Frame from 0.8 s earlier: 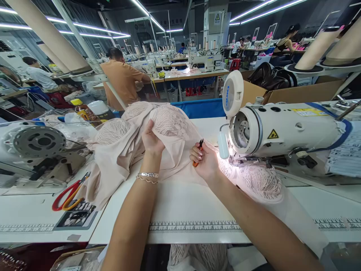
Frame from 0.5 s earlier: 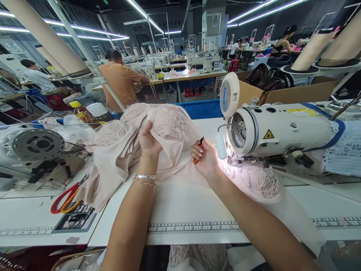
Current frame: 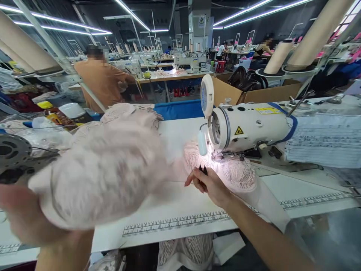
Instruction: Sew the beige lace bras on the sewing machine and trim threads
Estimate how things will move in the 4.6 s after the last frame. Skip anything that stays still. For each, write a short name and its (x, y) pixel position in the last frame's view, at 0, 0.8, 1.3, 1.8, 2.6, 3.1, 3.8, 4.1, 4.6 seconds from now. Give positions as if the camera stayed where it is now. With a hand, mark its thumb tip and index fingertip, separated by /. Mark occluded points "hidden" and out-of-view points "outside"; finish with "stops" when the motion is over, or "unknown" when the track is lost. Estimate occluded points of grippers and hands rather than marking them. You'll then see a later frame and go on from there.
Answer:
orange-handled thread snips: (203, 174) (228, 227) (248, 270) outside (261, 262) (263, 264) outside outside outside
right hand: (191, 165)/(186, 184) outside outside outside outside outside outside outside outside

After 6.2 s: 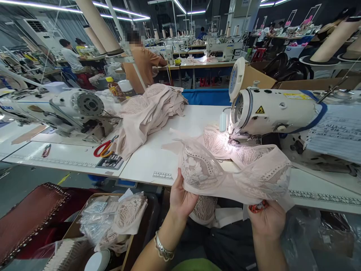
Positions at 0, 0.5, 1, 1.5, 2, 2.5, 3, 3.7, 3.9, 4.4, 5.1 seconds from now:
orange-handled thread snips: (258, 206) (254, 217) (250, 228) (246, 239) (263, 241) (275, 232) (274, 225) (250, 237) (256, 239) (263, 229) (261, 224)
beige lace bra: (231, 178) (215, 206) (232, 235) (231, 235) (227, 234) (225, 216) (224, 213) (235, 233) (232, 232) (234, 229) (236, 228)
left hand: (182, 168)/(193, 157) (193, 192)/(211, 195) (215, 222)/(214, 225) (228, 223)/(231, 221) (215, 205)/(213, 207) (207, 201)/(207, 203) (206, 199)/(205, 201) (236, 231)/(231, 238) (231, 223)/(226, 230) (232, 219)/(225, 228) (237, 225)/(230, 217)
right hand: (262, 191)/(266, 184) (267, 270)/(256, 254) (242, 237)/(252, 259) (236, 228)/(227, 227) (243, 233)/(248, 248) (256, 219)/(260, 228) (255, 212)/(252, 214) (235, 230)/(238, 235) (237, 231)/(242, 232) (245, 219)/(247, 230) (243, 214)/(248, 221)

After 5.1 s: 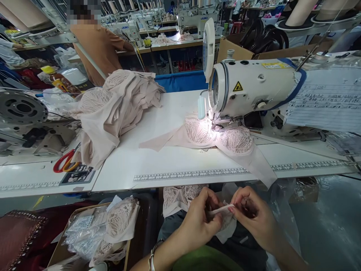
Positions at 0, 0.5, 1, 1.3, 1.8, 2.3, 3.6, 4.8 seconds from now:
orange-handled thread snips: (248, 208) (245, 203) (234, 205) (244, 200) hidden hidden hidden (233, 134)
beige lace bra: (225, 218) (223, 221) (223, 222) (222, 219) (225, 226) (195, 224) hidden hidden
left hand: (225, 214)/(218, 207) (230, 205)/(230, 210) (228, 208)/(227, 216) (226, 202)/(226, 207) (218, 199)/(224, 187) (161, 248)/(158, 249) (213, 139)/(209, 144) (208, 142)/(214, 136)
right hand: (230, 202)/(236, 207) (242, 199)/(242, 212) (225, 204)/(229, 209) (239, 202)/(234, 205) (237, 257)/(249, 262) unknown

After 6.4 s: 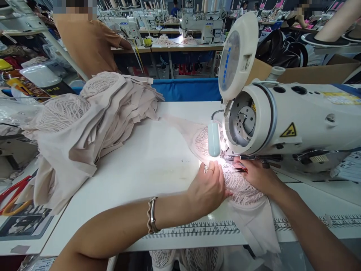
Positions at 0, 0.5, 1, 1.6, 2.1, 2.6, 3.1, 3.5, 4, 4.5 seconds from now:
orange-handled thread snips: (241, 170) (240, 175) (237, 177) (242, 179) (240, 181) (241, 181) (241, 182) (241, 181) (245, 185) (244, 182)
beige lace bra: (223, 166) (223, 166) (220, 164) (220, 163) (213, 157) (211, 153) (208, 148) (204, 146) stops
left hand: (233, 190)/(219, 169) (219, 177)/(222, 166) (209, 159)/(212, 166) (221, 176)/(218, 179) (213, 165)/(212, 170) (214, 167)/(216, 170) unknown
right hand: (242, 168)/(232, 165) (243, 172)/(223, 162) (240, 169)/(223, 164) (244, 172)/(227, 171) (244, 171)/(222, 169) (238, 170)/(222, 168) (244, 171)/(225, 171) (239, 170)/(222, 168) (235, 172)/(226, 173) (239, 171)/(226, 170)

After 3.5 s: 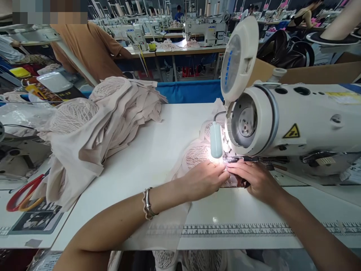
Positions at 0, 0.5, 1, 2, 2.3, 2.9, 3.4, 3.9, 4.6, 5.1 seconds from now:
orange-handled thread snips: (245, 183) (249, 187) (248, 184) (248, 180) (248, 187) hidden hidden (231, 223) (217, 210) (219, 220)
beige lace bra: (206, 148) (206, 148) (204, 147) (206, 166) (207, 180) stops
beige lace bra: (92, 108) (92, 108) (92, 108) (92, 108) (92, 108) (68, 114) (198, 225) (211, 264) (221, 269) (206, 233)
left hand: (221, 177)/(218, 179) (220, 174)/(220, 179) (222, 179)/(227, 175) unknown
right hand: (243, 172)/(225, 169) (238, 174)/(230, 175) (243, 172)/(230, 172) (251, 176)/(240, 176) (248, 186)/(242, 185) unknown

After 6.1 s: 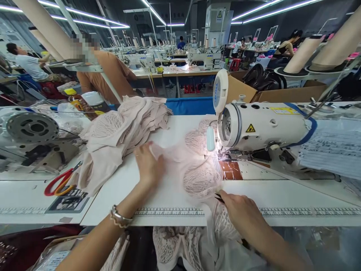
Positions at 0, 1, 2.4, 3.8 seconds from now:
orange-handled thread snips: (220, 199) (231, 167) (223, 174) (237, 191)
beige lace bra: (210, 197) (230, 194) (230, 196) (222, 187)
left hand: (165, 157)/(162, 147) (223, 179)/(226, 178) (223, 181)/(220, 163) (220, 179)/(216, 177)
right hand: (231, 202)/(219, 201) (226, 166)/(230, 170) (230, 171)/(220, 162) (234, 184)/(235, 190)

